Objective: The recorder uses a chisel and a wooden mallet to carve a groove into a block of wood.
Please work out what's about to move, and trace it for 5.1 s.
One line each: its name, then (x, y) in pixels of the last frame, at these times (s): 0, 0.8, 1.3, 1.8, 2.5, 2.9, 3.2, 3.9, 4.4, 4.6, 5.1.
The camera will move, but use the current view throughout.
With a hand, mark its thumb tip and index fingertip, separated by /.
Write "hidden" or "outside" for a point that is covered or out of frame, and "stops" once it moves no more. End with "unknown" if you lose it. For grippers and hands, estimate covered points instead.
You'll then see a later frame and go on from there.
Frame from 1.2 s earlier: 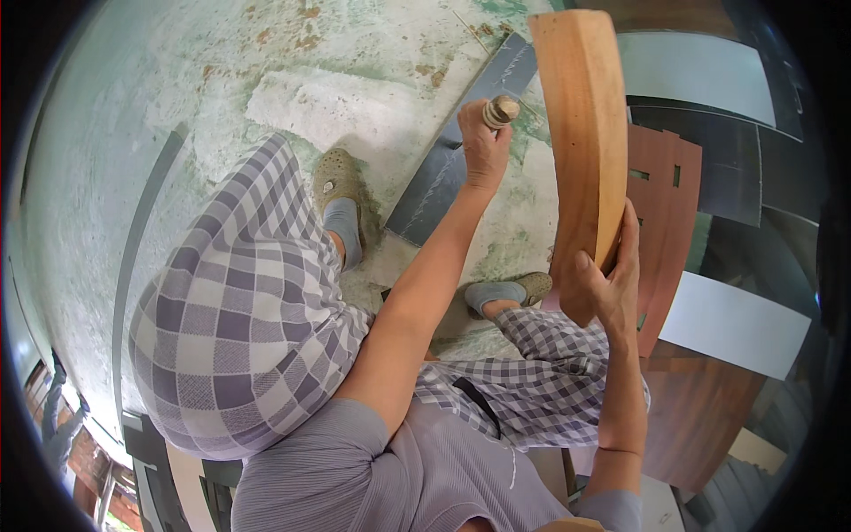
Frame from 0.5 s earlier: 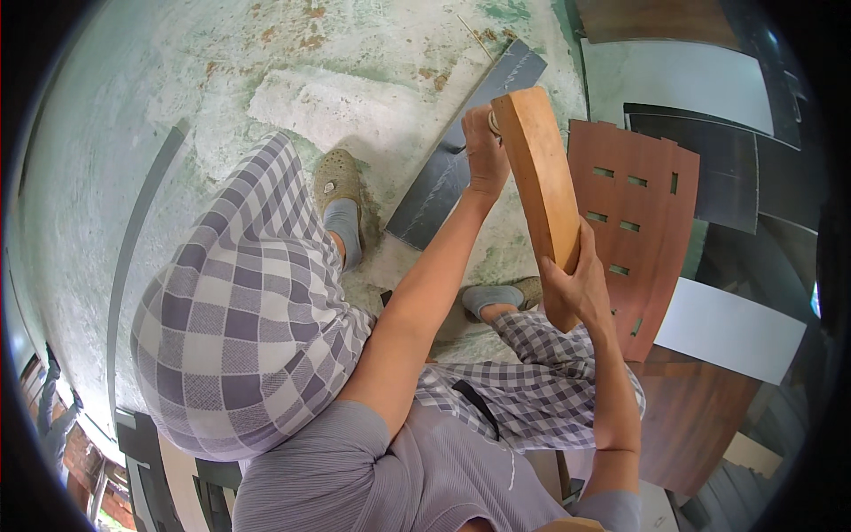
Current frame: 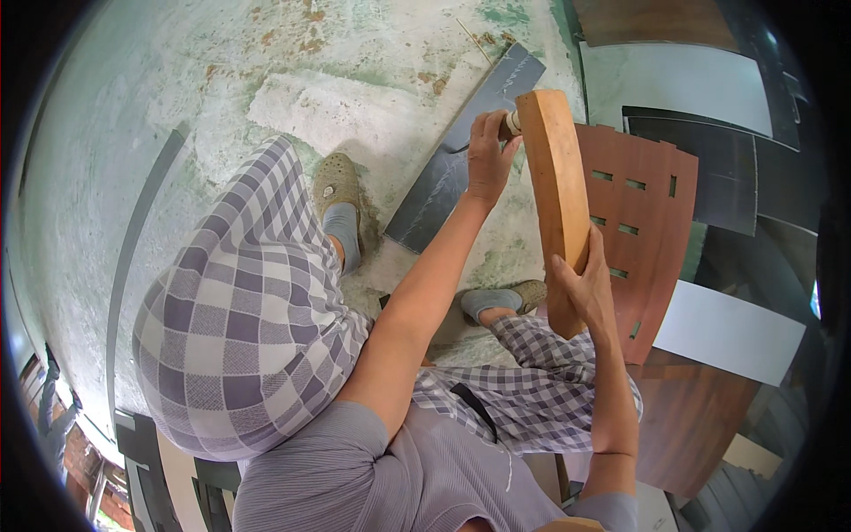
wooden-handled chisel: (495, 133) (506, 140) (506, 141) (506, 144) (505, 140) (504, 144) (505, 147) (500, 144) (502, 142) (504, 143) (497, 140)
long wooden mallet block: (558, 206) (609, 199) (565, 211) (559, 218) (584, 221) (593, 218) (562, 226) (589, 203) (566, 209) (567, 216) (554, 219)
left hand: (517, 141)/(502, 114) (533, 146)/(526, 129) (531, 143)/(523, 127) (531, 142)/(523, 130) (532, 152)/(525, 124) (530, 154)/(526, 132) (530, 154)/(526, 136) (526, 149)/(521, 132) (527, 141)/(522, 132) (530, 144)/(523, 133) (524, 140)/(515, 130)
right hand: (556, 258)/(585, 218) (587, 250)/(610, 216) (565, 258)/(590, 219) (554, 264)/(579, 225) (573, 262)/(594, 231) (576, 269)/(602, 233) (557, 271)/(584, 233) (564, 265)/(597, 222) (552, 269)/(588, 223) (559, 271)/(588, 227) (547, 271)/(572, 228)

